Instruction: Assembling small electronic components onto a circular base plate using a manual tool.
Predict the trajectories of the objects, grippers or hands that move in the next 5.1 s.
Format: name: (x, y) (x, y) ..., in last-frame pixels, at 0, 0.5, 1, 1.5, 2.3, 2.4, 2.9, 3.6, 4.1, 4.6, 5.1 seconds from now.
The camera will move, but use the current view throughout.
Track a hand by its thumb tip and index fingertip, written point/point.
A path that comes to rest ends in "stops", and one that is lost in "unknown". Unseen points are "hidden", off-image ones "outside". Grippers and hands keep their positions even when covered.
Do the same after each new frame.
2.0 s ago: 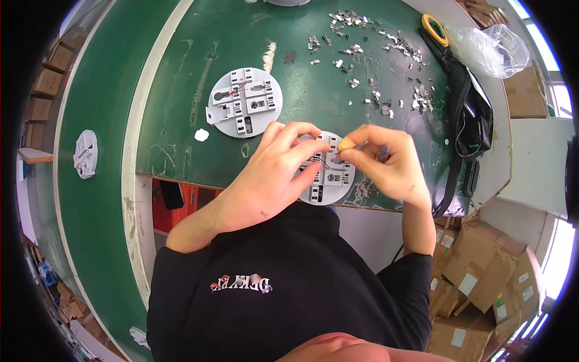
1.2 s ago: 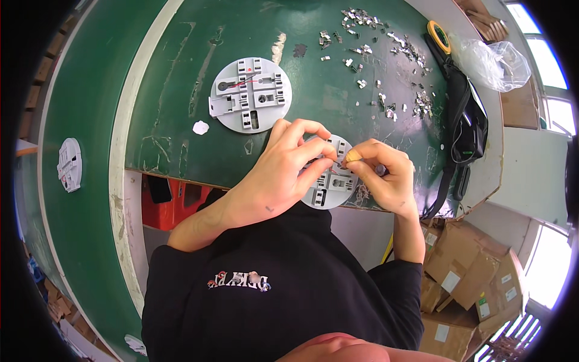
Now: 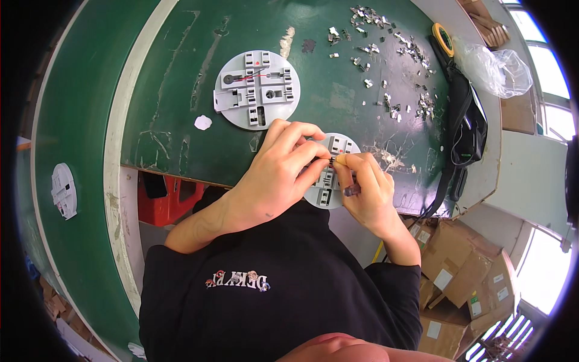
small screwdriver with purple handle: (352, 190) (350, 189) (363, 161) (343, 157) (381, 114) (386, 109) (398, 94) (400, 163) (388, 181) (386, 182) (374, 183)
strip of yellowish tape: (340, 159) (339, 161) hidden hidden hidden (397, 84) (382, 80) (367, 150) (359, 159) (353, 160) (350, 157)
small metal clip: hidden hidden hidden hidden hidden hidden (372, 86) (354, 157) (347, 159) (344, 162) (340, 161)
left hand: (318, 164)/(325, 159) (318, 165)/(326, 160) (331, 199)/(338, 141) unknown
right hand: (340, 165)/(342, 157) (340, 170)/(340, 159) (417, 140)/(408, 170) (413, 131)/(384, 168) (422, 126)/(407, 150) (411, 92)/(402, 92) (379, 90)/(379, 81) (358, 163)/(361, 154) (348, 168)/(354, 161) (347, 171)/(350, 165) (349, 168)/(350, 161)

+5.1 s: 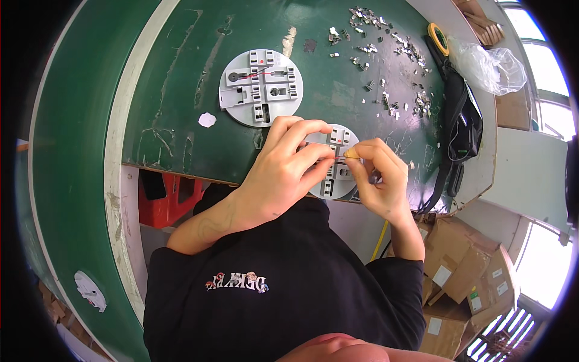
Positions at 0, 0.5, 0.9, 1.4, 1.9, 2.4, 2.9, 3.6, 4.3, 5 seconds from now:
round gray plastic base plate: (329, 161) (328, 161) (327, 161) (328, 162) (328, 161) (328, 166) (233, 127) (55, 216) stops
small screwdriver with purple handle: (375, 178) (359, 179) (360, 172) (351, 167) (339, 160) (388, 149) (380, 108) (358, 146) (369, 140) (365, 140)
strip of yellowish tape: (351, 154) (341, 153) (337, 150) (361, 148) (378, 186) (442, 127) (393, 78) (353, 101) (333, 102) (300, 89)
small metal clip: (341, 158) (332, 156) (329, 154) hidden hidden hidden hidden hidden hidden hidden
left hand: (324, 162)/(328, 158) (319, 159)/(324, 155) (318, 160)/(322, 155) (316, 173)/(325, 145) (328, 196)/(338, 125) (324, 195)/(336, 126) (147, 108)/(236, 84) (200, 80)/(173, 48) (329, 126)/(330, 119) (245, 75)/(257, 77)
right hand: (350, 164)/(351, 157) (345, 160)/(342, 156) (342, 163)/(338, 157) (350, 150)/(353, 152) (403, 163)/(379, 183) (465, 130)/(444, 145) (401, 71)/(402, 86) (371, 94)/(359, 105) (374, 110)/(340, 111) (355, 103)/(328, 105)

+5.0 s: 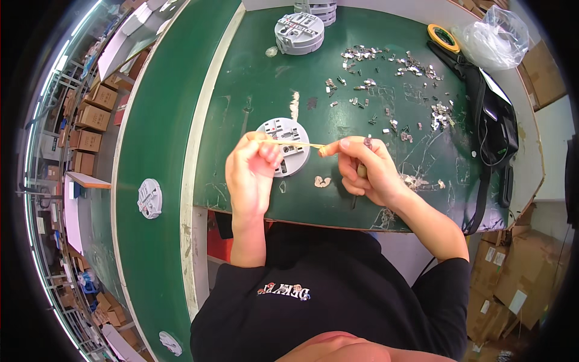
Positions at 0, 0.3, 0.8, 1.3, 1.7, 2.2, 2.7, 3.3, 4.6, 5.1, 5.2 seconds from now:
round gray plastic base plate: (283, 147) (283, 147) (283, 147) (283, 147) (283, 147) (283, 147) (283, 147) (283, 147) (275, 145) (301, 161) (315, 175)
small screwdriver with purple handle: (362, 170) (373, 164) (374, 185) (375, 186) (378, 151) hidden hidden hidden hidden (402, 120) (393, 120)
strip of yellowish tape: (294, 144) (243, 130) (319, 148) (333, 151) (338, 156) hidden hidden hidden hidden hidden hidden
left hand: (254, 144)/(262, 144) (213, 143)/(220, 140) (295, 164)/(298, 163) (312, 167)/(315, 166) (329, 168)/(330, 163) (333, 183)/(335, 176) (327, 179)/(329, 173) (331, 182)/(333, 177) (287, 158)/(270, 133) (312, 189)/(294, 132) (325, 203)/(313, 144)
right hand: (345, 141)/(322, 150) (369, 121)/(353, 132) (375, 131)/(385, 150) (369, 146)/(384, 153) (349, 163)/(343, 158) (510, 36)/(509, 36) (505, 46)/(505, 48) (509, 61)/(509, 60) (490, 46)/(489, 56) (395, 125)/(392, 118) (382, 125)/(381, 118)

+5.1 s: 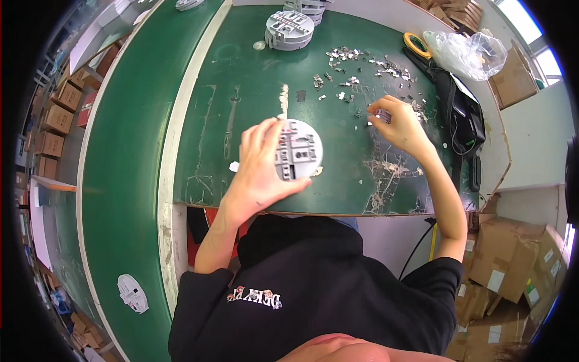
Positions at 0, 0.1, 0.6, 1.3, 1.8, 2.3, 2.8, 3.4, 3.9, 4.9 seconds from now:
round gray plastic base plate: (293, 150) (308, 164) (320, 180) (322, 179) (322, 180) (321, 180) (321, 180) stops
small screwdriver with purple handle: (383, 116) (375, 116) (375, 139) (360, 154) (357, 150) (353, 149) (353, 150) (346, 182) (342, 174) (337, 186)
small metal clip: hidden hidden (345, 148) (329, 168) (329, 168) (328, 170) (327, 169) (320, 171) stops
left hand: (301, 180)/(285, 123) (315, 194)/(306, 134) (330, 191)/(323, 154) (320, 176)/(324, 172) (321, 176)/(323, 172) (321, 178)/(322, 174) (321, 178)/(322, 174) (311, 180)/(314, 174) stops
right hand: (376, 120)/(374, 114) (364, 120)/(363, 114) (353, 152)/(349, 150) (334, 168)/(332, 166) (336, 166)/(332, 165) (333, 167)/(332, 166) (331, 167)/(331, 169) (335, 173)/(333, 171) (343, 172)/(333, 164) (341, 180)/(328, 174)

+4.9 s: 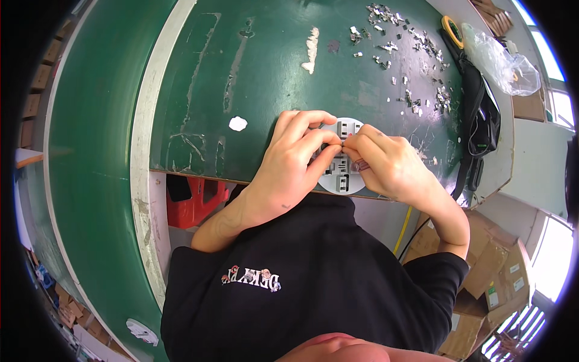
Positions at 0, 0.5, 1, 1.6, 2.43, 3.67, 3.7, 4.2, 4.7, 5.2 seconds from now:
round gray plastic base plate: (340, 156) (341, 158) (341, 157) (341, 158) (340, 158) (340, 152) (336, 143) outside outside outside
round gray plastic base plate: hidden hidden hidden hidden (123, 8) (123, 8) (123, 8) (123, 8) (113, 27) (281, 75)
round gray plastic base plate: hidden hidden hidden hidden hidden (121, 24) (121, 24) (121, 24) (116, 41) (265, 88)
small screwdriver with purple handle: (360, 166) (388, 143) (404, 131) (408, 139) hidden (443, 181) (440, 174) (440, 179) (439, 184) (413, 104)
left hand: (332, 150)/(336, 145) (333, 161)/(335, 137) (345, 191)/(347, 125) (342, 177)/(345, 131) (329, 162)/(341, 143) (330, 191)/(326, 108) (328, 184)/(321, 98) outside (129, 33)/(105, 23) (260, 131)/(282, 33)
right hand: (364, 158)/(354, 151) (369, 139)/(371, 141) (403, 98)/(397, 142) (433, 109)/(404, 138) (451, 126)/(407, 150) (476, 193)/(423, 178) (481, 230)/(437, 191) (440, 177)/(421, 173) (420, 154)/(421, 169) (406, 101)/(404, 95)

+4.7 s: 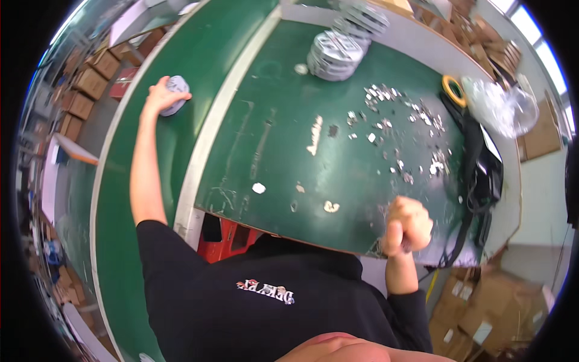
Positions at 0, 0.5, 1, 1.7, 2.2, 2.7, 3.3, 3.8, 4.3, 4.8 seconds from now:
round gray plastic base plate: (173, 92) (274, 168) (349, 212) (337, 230) stops
round gray plastic base plate: (175, 102) (274, 171) stops
small screwdriver with purple handle: (405, 244) (407, 176) (422, 201) (395, 234) (383, 221) (378, 220) (355, 244) (393, 221) (366, 219) (423, 187)
small metal clip: hidden hidden (392, 193) (363, 226) (350, 223) (346, 224) (333, 225) hidden hidden hidden
left hand: (185, 97)/(165, 80) (271, 200)/(286, 131) (348, 232)/(363, 180) (324, 242)/(345, 215) (334, 229)/(340, 226) (333, 227)/(337, 224) (323, 228)/(326, 222) (329, 245)/(329, 210) (335, 259)/(334, 204) (331, 251)/(334, 212)
right hand: (385, 220)/(391, 233) (401, 174)/(399, 169) (393, 199)/(393, 194) (371, 234)/(368, 230) (358, 225)/(355, 223) (354, 226)/(351, 223) (344, 227)/(339, 223) (356, 211)/(354, 223) (363, 195)/(359, 228) (401, 170)/(395, 174)

